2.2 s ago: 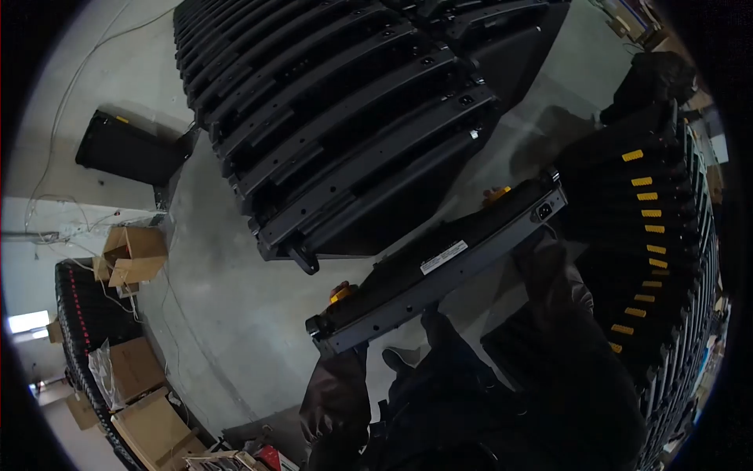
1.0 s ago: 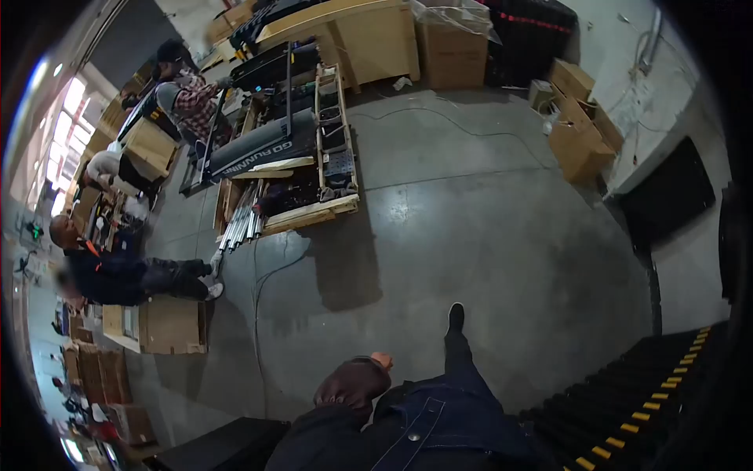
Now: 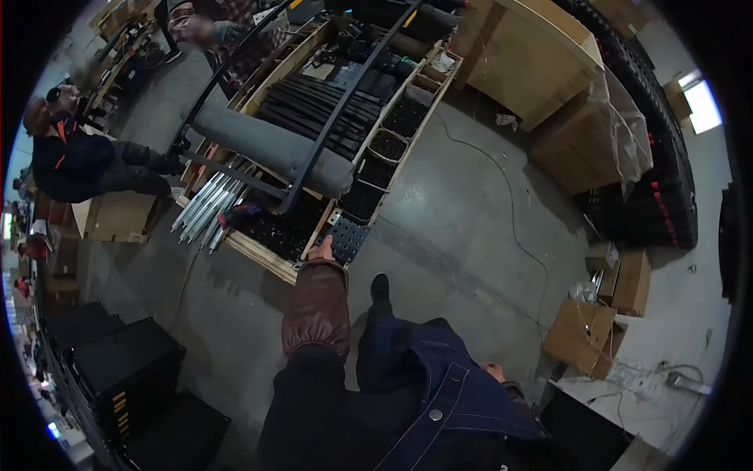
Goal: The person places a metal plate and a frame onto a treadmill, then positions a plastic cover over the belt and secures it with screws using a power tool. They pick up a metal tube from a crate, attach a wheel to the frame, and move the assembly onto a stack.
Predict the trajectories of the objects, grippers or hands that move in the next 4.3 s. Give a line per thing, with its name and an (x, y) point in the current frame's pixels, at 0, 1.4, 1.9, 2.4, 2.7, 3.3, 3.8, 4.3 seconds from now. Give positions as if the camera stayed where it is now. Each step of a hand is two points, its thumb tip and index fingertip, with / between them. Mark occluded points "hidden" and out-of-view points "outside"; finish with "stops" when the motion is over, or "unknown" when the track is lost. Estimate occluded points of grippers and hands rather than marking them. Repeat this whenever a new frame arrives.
black perforated plate with white strip: (345, 239) (450, 34) (448, 23) (445, 20) (441, 21) (394, 58) (381, 74) (377, 80)
left hand: (329, 238)/(322, 245) (440, 27)/(436, 27) (441, 18)/(439, 20) (436, 14)/(433, 17) (429, 16)/(427, 19) (399, 51)/(396, 52) (385, 71)/(376, 68) (377, 82)/(369, 84)
right hand: (480, 360)/(477, 363) (444, 16)/(444, 12) outside outside (422, 7)/(417, 5) (393, 49)/(385, 50) (379, 62)/(371, 61) (376, 60)/(372, 57)

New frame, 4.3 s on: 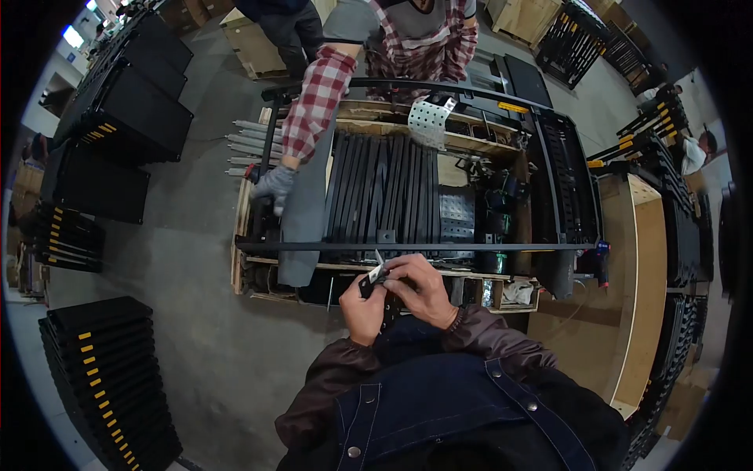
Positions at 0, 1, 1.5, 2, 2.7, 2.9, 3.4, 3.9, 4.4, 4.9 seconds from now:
black perforated plate with white strip: (378, 283) (359, 319) (325, 289) (324, 282) stops
black metal tube: hidden hidden hidden hidden hidden (445, 268) (466, 318) (458, 357) (522, 337) (582, 334)
left hand: (381, 281)/(377, 272) (351, 322)/(348, 313) (317, 288)/(314, 281) (308, 298)/(297, 291) (364, 241)/(371, 240) (374, 232)/(380, 236) (388, 221)/(387, 227) (392, 233)/(390, 236) (412, 267)/(410, 264) (494, 291)/(489, 283)
right hand: (394, 274)/(397, 268) (393, 234)/(395, 212) (440, 247)/(449, 241) (411, 279)/(415, 271) (423, 265)/(423, 255) (427, 255)/(421, 264) (472, 348)/(475, 350) (481, 377)/(487, 372) (505, 358)/(502, 357) (543, 374)/(539, 366)

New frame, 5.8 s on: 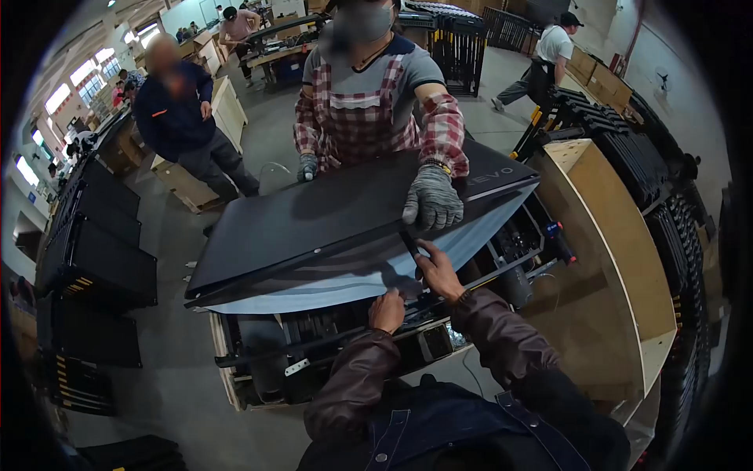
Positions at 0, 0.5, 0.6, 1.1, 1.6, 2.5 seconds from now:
black metal tube: (418, 259) (404, 269) (410, 267) (454, 250) (454, 250) hidden
black UREVO running deck with belt: (353, 218) (353, 218) (353, 218) (399, 203) (416, 207) (396, 239)
left hand: (402, 295)/(397, 292) (391, 291)/(389, 282) (375, 282)/(369, 272) (296, 254)/(301, 259) (305, 272)/(310, 276) (291, 320)/(293, 322)
right hand: (418, 258)/(416, 244) (413, 259)/(408, 257) (411, 260)/(405, 263) (463, 236)/(456, 234) (525, 192)/(517, 201) (505, 240)/(508, 252)

